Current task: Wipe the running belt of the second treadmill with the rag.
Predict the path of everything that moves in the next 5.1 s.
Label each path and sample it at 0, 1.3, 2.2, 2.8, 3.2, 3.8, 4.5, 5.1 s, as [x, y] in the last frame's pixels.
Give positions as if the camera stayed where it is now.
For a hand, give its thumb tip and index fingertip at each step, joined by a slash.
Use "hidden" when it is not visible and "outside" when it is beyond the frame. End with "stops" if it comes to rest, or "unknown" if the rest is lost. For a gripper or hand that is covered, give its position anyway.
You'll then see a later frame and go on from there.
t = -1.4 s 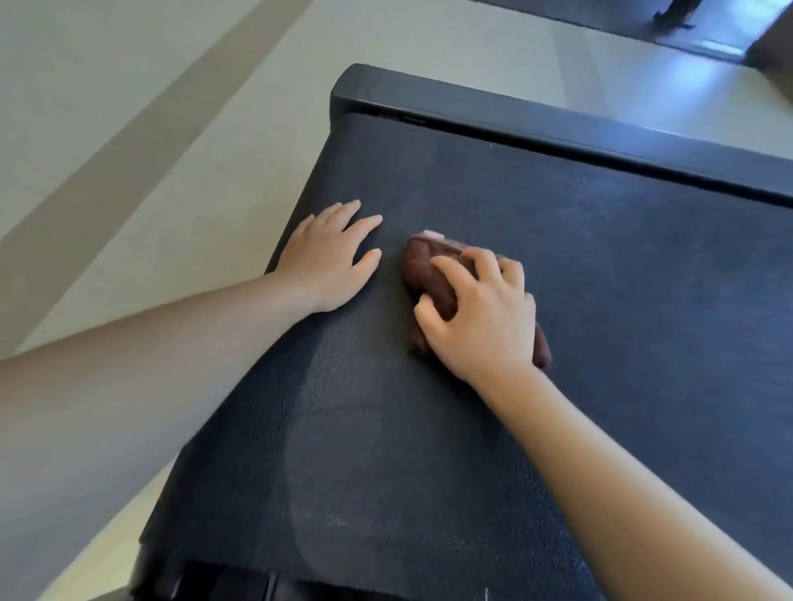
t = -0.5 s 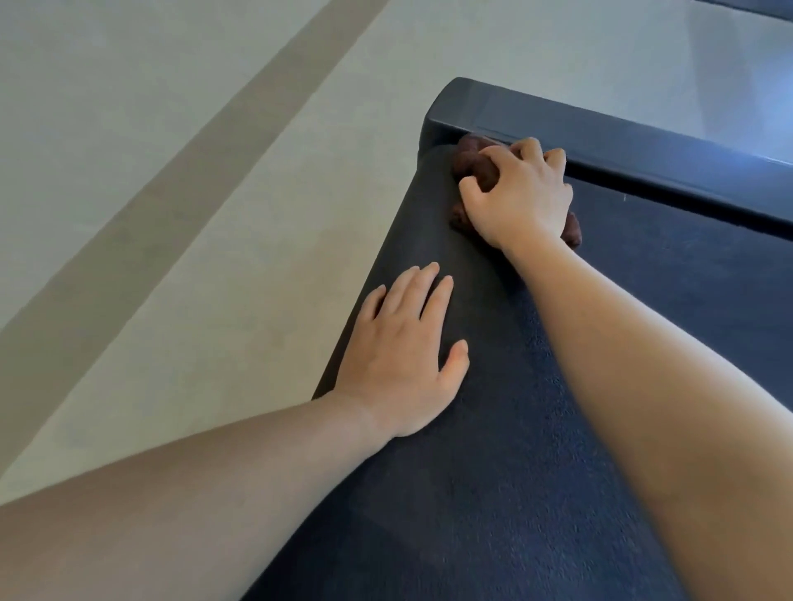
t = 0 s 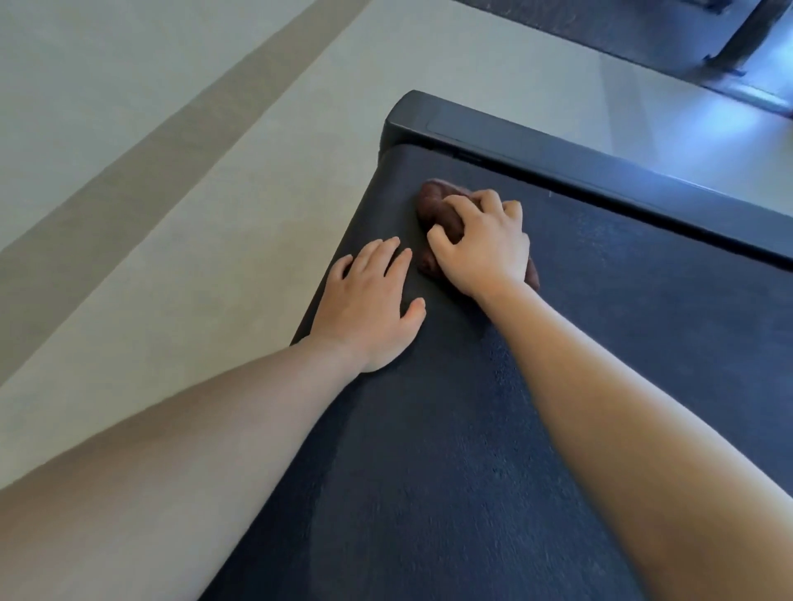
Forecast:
dark brown rag: [468, 235] [412, 251] [347, 567] [449, 508] outside [717, 534] outside outside
left hand: [420, 293]/[407, 243] [309, 336]/[307, 289] [229, 489]/[224, 410] [332, 500]/[333, 418] [482, 522]/[483, 441] [611, 505]/[606, 434] [589, 588]/[597, 509] [575, 585]/[586, 511]
right hand: [438, 222]/[447, 201] [380, 239]/[394, 223] [267, 594]/[290, 501] [401, 493]/[426, 429] [582, 592]/[594, 523] [688, 510]/[683, 460] outside/[716, 568] outside/[690, 551]

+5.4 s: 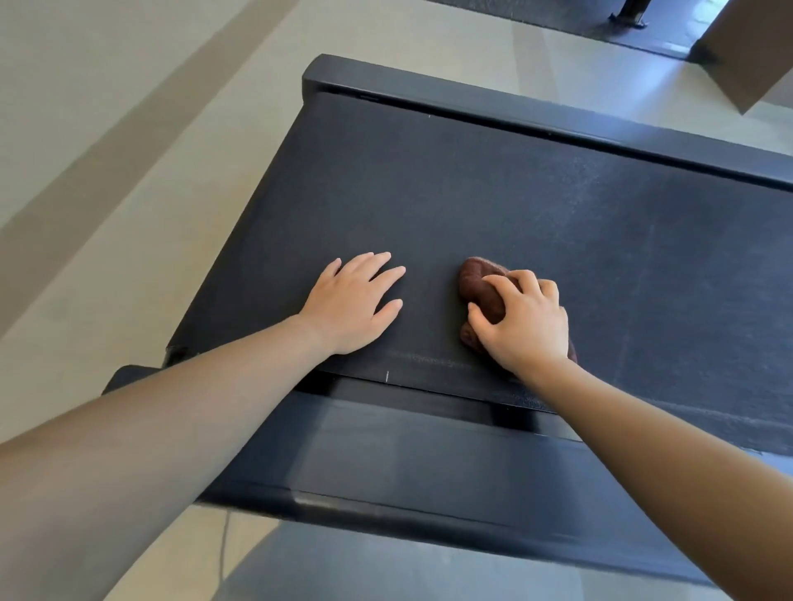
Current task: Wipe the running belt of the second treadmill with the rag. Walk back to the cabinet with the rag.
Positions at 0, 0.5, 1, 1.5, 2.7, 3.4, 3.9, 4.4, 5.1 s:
dark brown rag: [508, 312] [295, 256] outside hidden hidden hidden hidden hidden hidden
left hand: [396, 298]/[400, 263] [179, 258]/[182, 212] outside unknown
right hand: [471, 304]/[486, 281] [258, 236]/[269, 215] outside unknown

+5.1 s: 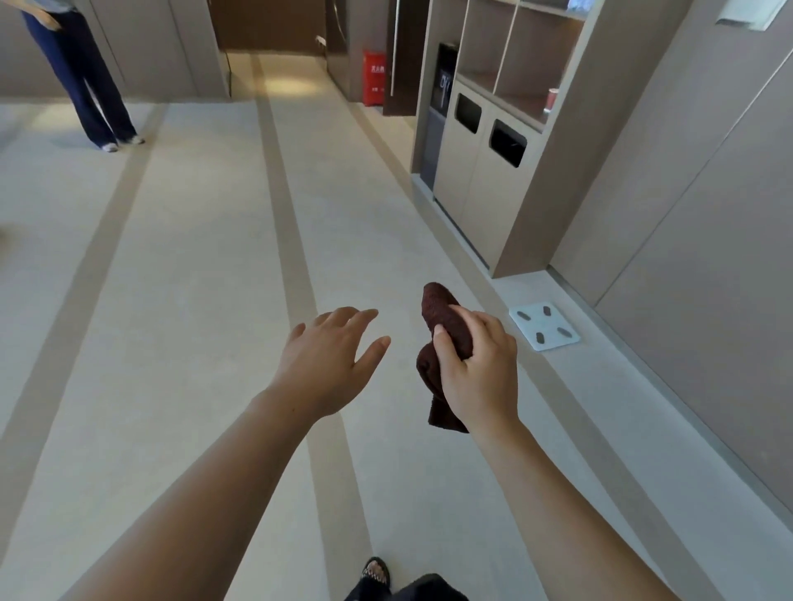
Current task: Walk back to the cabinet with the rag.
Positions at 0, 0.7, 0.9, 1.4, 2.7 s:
dark brown rag: [447, 356] [471, 158] [490, 137] [491, 92] [517, 79]
left hand: [386, 337]/[377, 307] [446, 128]/[442, 128] [473, 109]/[471, 109] [476, 80]/[472, 82] [506, 63]/[506, 68]
right hand: [439, 328]/[449, 307] [469, 143]/[475, 140] [489, 124]/[496, 122] [490, 82]/[493, 81] [517, 71]/[523, 73]

